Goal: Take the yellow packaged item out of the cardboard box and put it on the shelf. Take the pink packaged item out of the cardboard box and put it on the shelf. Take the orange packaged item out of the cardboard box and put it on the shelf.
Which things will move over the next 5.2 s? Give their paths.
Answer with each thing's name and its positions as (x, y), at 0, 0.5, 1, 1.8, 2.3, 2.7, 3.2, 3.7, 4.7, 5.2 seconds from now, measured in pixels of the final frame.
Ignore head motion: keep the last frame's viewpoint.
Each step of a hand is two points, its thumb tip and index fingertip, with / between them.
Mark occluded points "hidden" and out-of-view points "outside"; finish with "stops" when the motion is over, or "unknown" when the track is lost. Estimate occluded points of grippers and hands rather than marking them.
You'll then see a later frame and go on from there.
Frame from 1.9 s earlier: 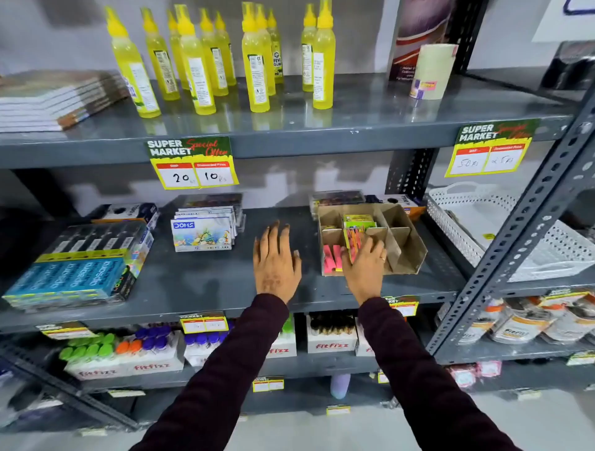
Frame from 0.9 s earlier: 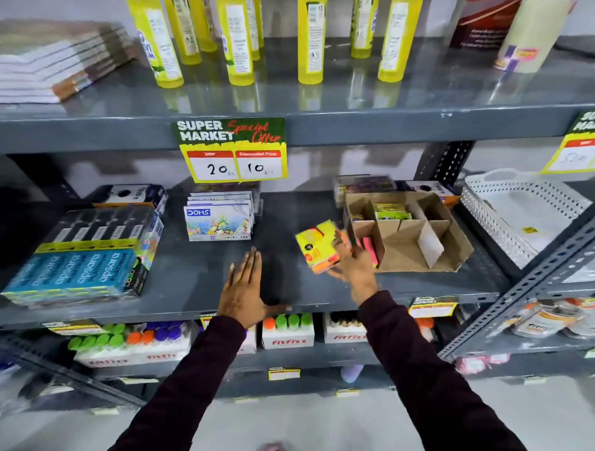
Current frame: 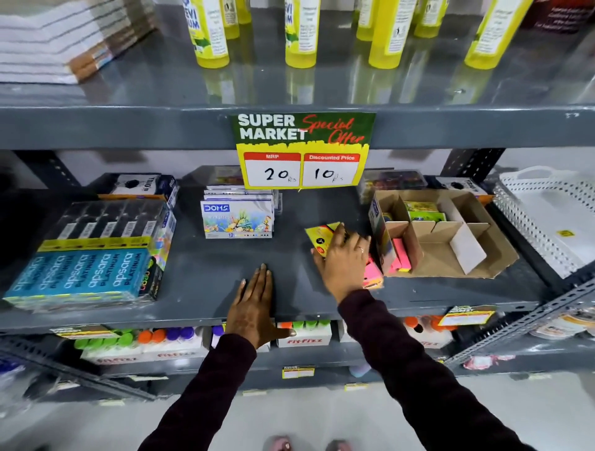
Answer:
yellow packet: (324, 239) (327, 223) (332, 229) (332, 229) (332, 229) (332, 229) (332, 229) (332, 229) (332, 229) hidden
pink packet: (372, 273) (372, 273) (341, 252) (293, 253) (293, 253) (293, 253) (293, 253) (293, 253) hidden hidden
orange packet: hidden hidden hidden (346, 264) (347, 263) (304, 287) (310, 282) stops
pink packet: hidden hidden hidden hidden hidden (358, 270) (348, 265) (335, 256) (293, 252) (293, 252)
yellow packet: hidden hidden hidden hidden hidden hidden hidden hidden (347, 265) (328, 221)
right hand: (311, 254)/(342, 234) (316, 229)/(338, 222) (327, 267)/(354, 243) (336, 277)/(362, 256) (335, 280)/(358, 258) (293, 319)/(320, 297) (336, 279)/(363, 263) (329, 268)/(356, 255) (336, 278)/(367, 255) (315, 233)/(341, 218)

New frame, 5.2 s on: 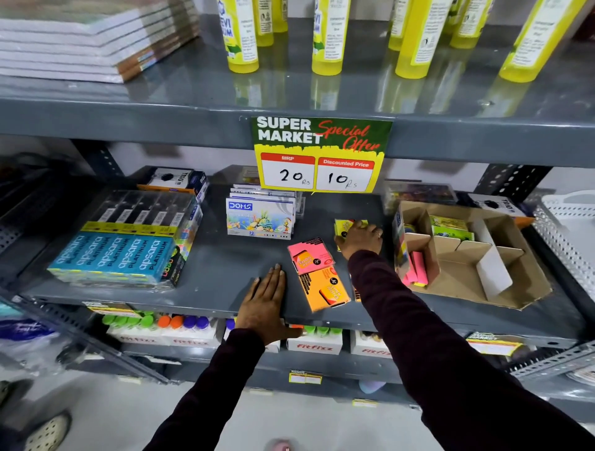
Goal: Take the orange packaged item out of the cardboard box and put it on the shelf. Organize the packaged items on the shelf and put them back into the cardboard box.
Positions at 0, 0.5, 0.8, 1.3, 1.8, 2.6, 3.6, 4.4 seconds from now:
pink packet: (311, 257) (311, 257) (311, 257) (311, 257) (311, 257) (311, 257) (309, 255) (455, 248)
orange packet: hidden (361, 276) (358, 278) (317, 284) (385, 287) (445, 271) (460, 277) hidden
left hand: (306, 328)/(283, 269) (306, 323)/(281, 268) (310, 327)/(282, 267) (306, 329)/(282, 268) (285, 333)/(278, 283) (289, 333)/(277, 282) (285, 330)/(280, 282) (289, 328)/(277, 281)
right hand: (335, 239)/(363, 227) (347, 285)/(379, 266) (339, 287)/(380, 258) (304, 299)/(332, 276) (371, 304)/(408, 280) (444, 265)/(457, 266) (303, 268)/(331, 257) (427, 258)/(478, 257)

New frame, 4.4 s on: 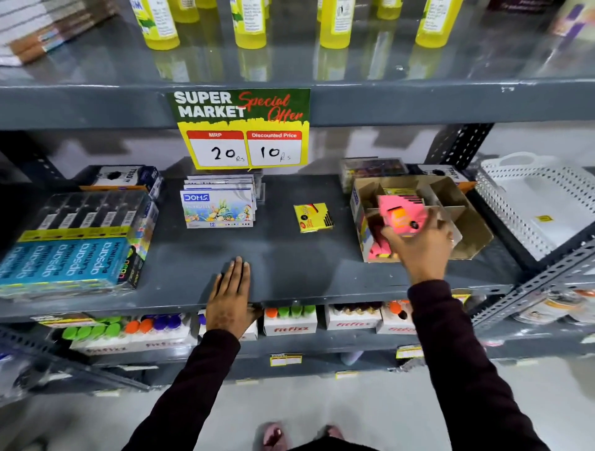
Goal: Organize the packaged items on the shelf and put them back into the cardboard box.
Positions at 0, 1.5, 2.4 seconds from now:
pink packet: (403, 215) (412, 238) hidden
yellow packet: (313, 217) (331, 207) (409, 232)
right hand: (379, 228)/(425, 221) (320, 221)/(357, 198) (413, 237)/(426, 230)

